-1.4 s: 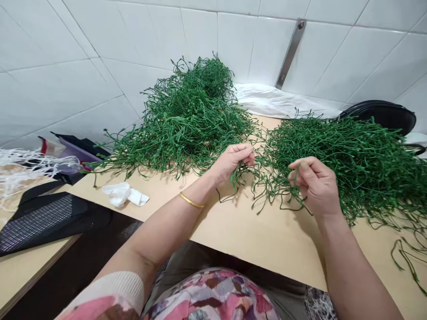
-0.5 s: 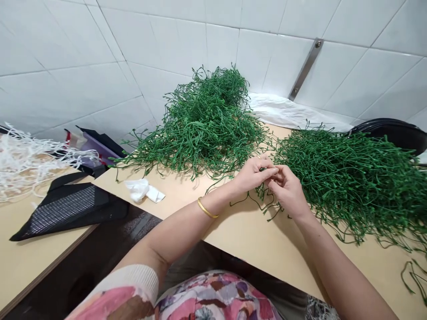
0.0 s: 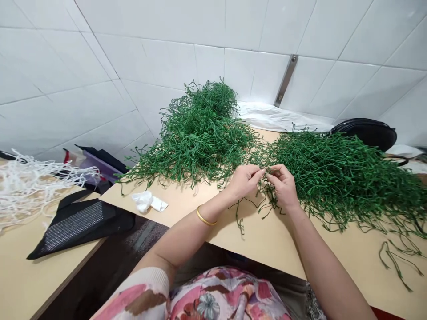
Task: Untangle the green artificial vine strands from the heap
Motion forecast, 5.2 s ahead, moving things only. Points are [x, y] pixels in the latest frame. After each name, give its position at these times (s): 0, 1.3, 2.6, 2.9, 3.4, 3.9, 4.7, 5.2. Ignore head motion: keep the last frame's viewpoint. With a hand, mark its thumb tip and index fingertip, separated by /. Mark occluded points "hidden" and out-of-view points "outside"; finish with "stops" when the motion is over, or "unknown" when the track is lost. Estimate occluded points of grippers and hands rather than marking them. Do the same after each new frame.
small bunch of green strands: [258, 185] [224, 171] [260, 185] [255, 184] [254, 186] [255, 190] [247, 191] [252, 189]
left hand: [265, 170]/[256, 182] [224, 144]/[222, 151] [266, 174]/[266, 177] [261, 175]/[261, 175] [263, 176]/[258, 179] [266, 180]/[263, 183] [263, 180]/[264, 183] [264, 174]/[259, 177]
right hand: [267, 175]/[269, 171] [273, 168]/[270, 173] [271, 169]/[273, 180] [268, 171]/[270, 179] [271, 170]/[267, 169] [264, 174]/[264, 176] [263, 177]/[263, 180] [262, 173]/[263, 171]

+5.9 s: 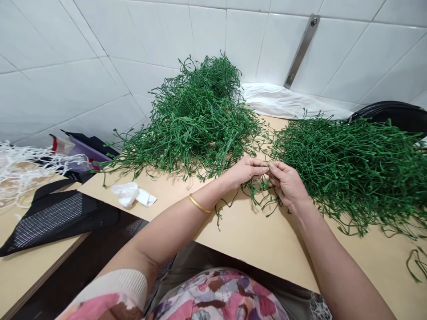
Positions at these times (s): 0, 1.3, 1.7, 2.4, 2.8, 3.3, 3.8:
left hand: [276, 171]/[273, 175] [271, 170]/[268, 173] [263, 171]/[264, 172] [271, 169]/[260, 172] [271, 171]/[269, 175] [272, 169]/[269, 174] [275, 180]/[275, 184]
right hand: [268, 164]/[268, 168] [273, 163]/[276, 163] [267, 170]/[271, 174] [268, 168]/[268, 165] [270, 166]/[271, 167] [270, 165]/[270, 170] [277, 173]/[276, 180]

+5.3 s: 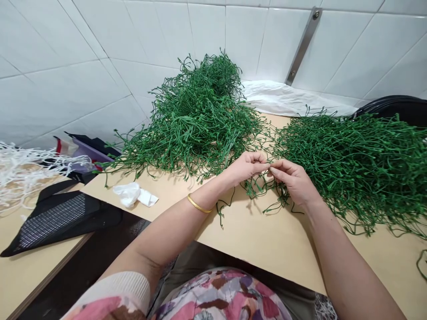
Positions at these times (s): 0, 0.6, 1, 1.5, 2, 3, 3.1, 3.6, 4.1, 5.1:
small bunch of green strands: [254, 185] [252, 186] [258, 181] [266, 181] [261, 179] [262, 177] [262, 178] [262, 179] [260, 179] [258, 175]
left hand: [274, 167]/[264, 168] [274, 164]/[267, 171] [272, 169]/[268, 171] [275, 164]/[274, 172] [270, 162]/[262, 164] [278, 158]/[272, 163] [277, 158]/[271, 163] [273, 160]/[267, 164] [272, 159]/[263, 163] [274, 154]/[270, 157]
right hand: [270, 169]/[269, 169] [272, 169]/[274, 169] [269, 170]/[272, 174] [286, 159]/[286, 167] [273, 162]/[269, 158] [276, 164]/[277, 164] [275, 163]/[277, 165] [270, 167]/[271, 166] [271, 168]/[267, 160] [273, 169]/[268, 165]

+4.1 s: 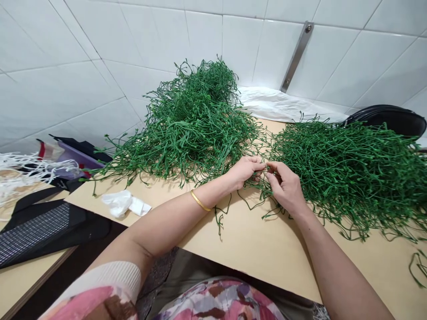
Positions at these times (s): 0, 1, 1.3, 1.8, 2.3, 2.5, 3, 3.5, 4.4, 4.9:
small bunch of green strands: [258, 185] [256, 181] [257, 182] [257, 177] [259, 182] [260, 182] [258, 182] [257, 185] [256, 185] [238, 185]
left hand: [269, 166]/[260, 169] [271, 161]/[267, 163] [270, 159]/[271, 163] [263, 164]/[259, 165] [269, 172]/[263, 171] [268, 175]/[265, 173] [265, 170]/[264, 169] [269, 174]/[268, 176] [273, 173]/[272, 175] [268, 158]/[263, 158]
right hand: [269, 174]/[264, 166] [270, 176]/[266, 172] [266, 178]/[259, 180] [280, 178]/[270, 168] [275, 170]/[268, 164] [272, 171]/[265, 168] [272, 173]/[265, 168] [271, 172]/[272, 176] [278, 172]/[277, 175] [298, 159]/[300, 171]

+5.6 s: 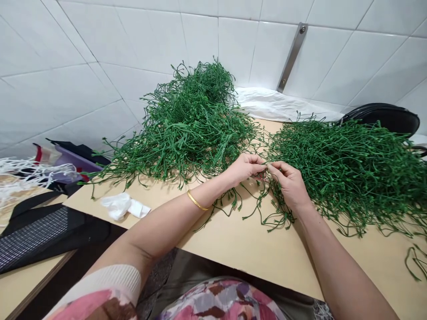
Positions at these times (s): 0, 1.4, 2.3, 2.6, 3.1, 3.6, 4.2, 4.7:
small bunch of green strands: [240, 189] [238, 164] [240, 187] [239, 191] [244, 191] stops
single green strand: hidden hidden hidden hidden [267, 172] [264, 169] [265, 175] [268, 181]
left hand: [271, 169]/[266, 171] [240, 128]/[239, 133] [260, 151]/[255, 155] [265, 157]/[256, 159] [266, 174]/[269, 166] [264, 175]/[269, 167] [264, 177]/[268, 170] [272, 176]/[264, 176]
right hand: [268, 168]/[266, 168] [239, 255]/[229, 223] [262, 158]/[268, 154] [287, 163]/[283, 160] [268, 174]/[262, 171] [271, 176]/[263, 172] [269, 176]/[263, 176] [271, 175]/[272, 188]

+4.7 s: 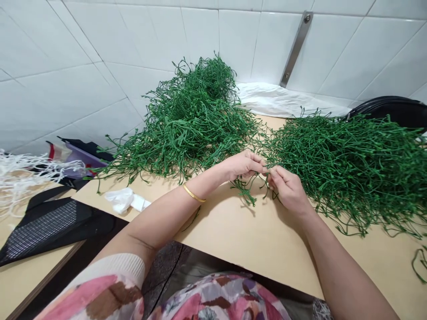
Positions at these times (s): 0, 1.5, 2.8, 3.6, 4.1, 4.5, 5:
small bunch of green strands: [244, 189] [246, 203] [248, 187] stops
single green strand: [267, 178] [275, 185] [275, 170] hidden hidden hidden hidden
left hand: [272, 173]/[264, 173] [272, 185]/[270, 184] [275, 167]/[262, 167] [270, 170]/[263, 167] [267, 176]/[266, 172] [262, 178]/[265, 175] [272, 176]/[267, 176]
right hand: [270, 172]/[272, 185] [281, 180]/[291, 202] [279, 169]/[282, 179] [287, 166]/[279, 167] [268, 175]/[267, 173] [266, 176]/[269, 179] [272, 172]/[275, 174]

